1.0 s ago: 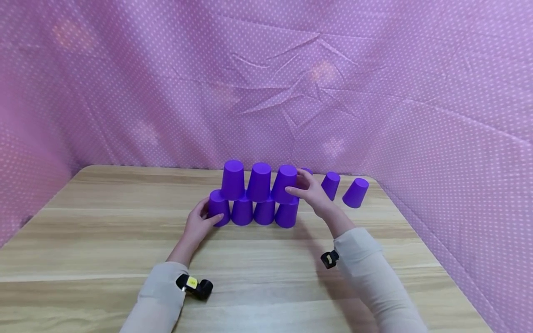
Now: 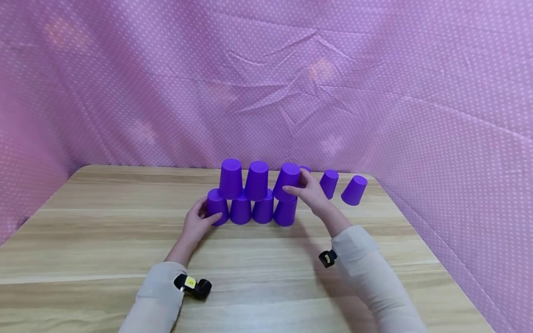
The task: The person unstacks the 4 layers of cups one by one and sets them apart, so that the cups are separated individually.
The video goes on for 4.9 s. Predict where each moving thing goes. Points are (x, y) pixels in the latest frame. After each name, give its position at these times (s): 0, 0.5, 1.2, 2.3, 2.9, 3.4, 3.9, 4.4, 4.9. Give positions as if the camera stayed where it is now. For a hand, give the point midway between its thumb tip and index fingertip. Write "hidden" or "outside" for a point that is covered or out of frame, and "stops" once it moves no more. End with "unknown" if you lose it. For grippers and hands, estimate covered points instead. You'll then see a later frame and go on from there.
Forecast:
purple plastic cup: (287, 181) (308, 183) (342, 200) (376, 203) (384, 205) stops
right hand: (283, 179) (304, 181) (338, 196) (374, 200) (382, 202) (383, 201) (385, 183) (375, 163) (335, 154)

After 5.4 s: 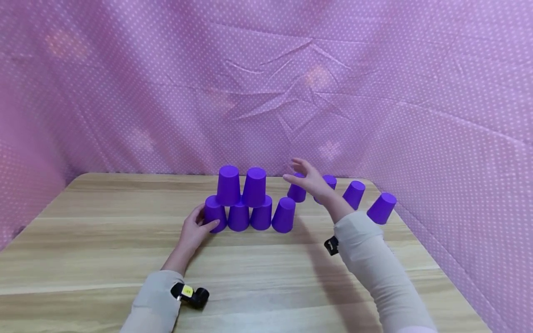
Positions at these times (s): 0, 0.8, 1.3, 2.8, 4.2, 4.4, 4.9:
purple plastic cup: (255, 187) (254, 186) (256, 187) (337, 190) (405, 228) (411, 231) (415, 234)
right hand: (284, 168) (253, 180) (250, 182) (332, 186) (401, 222) (407, 225) (411, 228)

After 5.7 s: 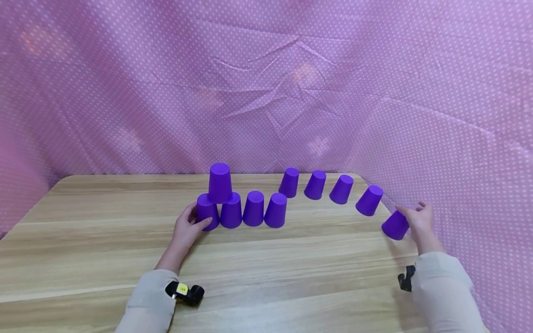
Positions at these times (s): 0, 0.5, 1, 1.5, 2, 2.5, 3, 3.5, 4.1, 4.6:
right hand: (404, 203) (402, 181) (376, 160) (332, 153) (297, 162) (272, 171) (248, 177) (229, 178) (217, 177) (215, 177)

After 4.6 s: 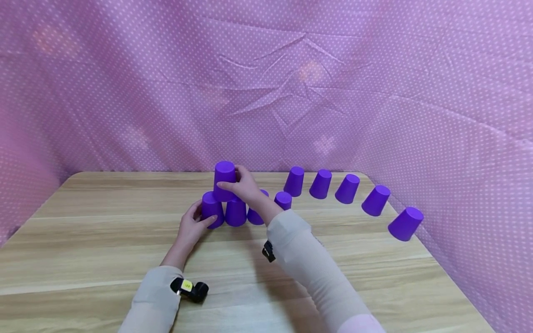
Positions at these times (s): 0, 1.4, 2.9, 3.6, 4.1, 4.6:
purple plastic cup: (225, 181) (289, 169) (365, 211) (373, 214) stops
right hand: (220, 175) (286, 164) (365, 204) (374, 207) (376, 209) (378, 205)

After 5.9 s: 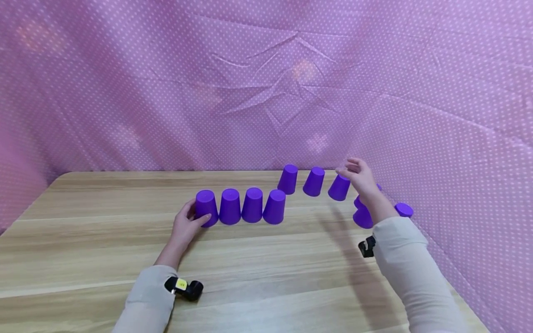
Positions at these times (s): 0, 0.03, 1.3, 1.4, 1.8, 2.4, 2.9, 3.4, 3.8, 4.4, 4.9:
purple plastic cup: (274, 206) (274, 206) (274, 206) (274, 206) (272, 205) (272, 206) (280, 200) (294, 193) (309, 191) (327, 192) (332, 197)
right hand: (340, 165) (337, 165) (271, 195) (270, 196) (270, 199) (270, 200) (278, 194) (291, 187) (307, 186) (326, 186) (333, 190)

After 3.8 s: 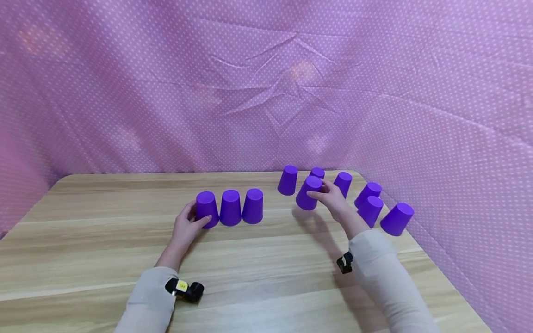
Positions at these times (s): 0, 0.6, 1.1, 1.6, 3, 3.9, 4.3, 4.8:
purple plastic cup: (309, 192) (327, 193) (332, 197) stops
right hand: (307, 187) (326, 187) (333, 190) (332, 192) (340, 180) (318, 163) (292, 168) (262, 184)

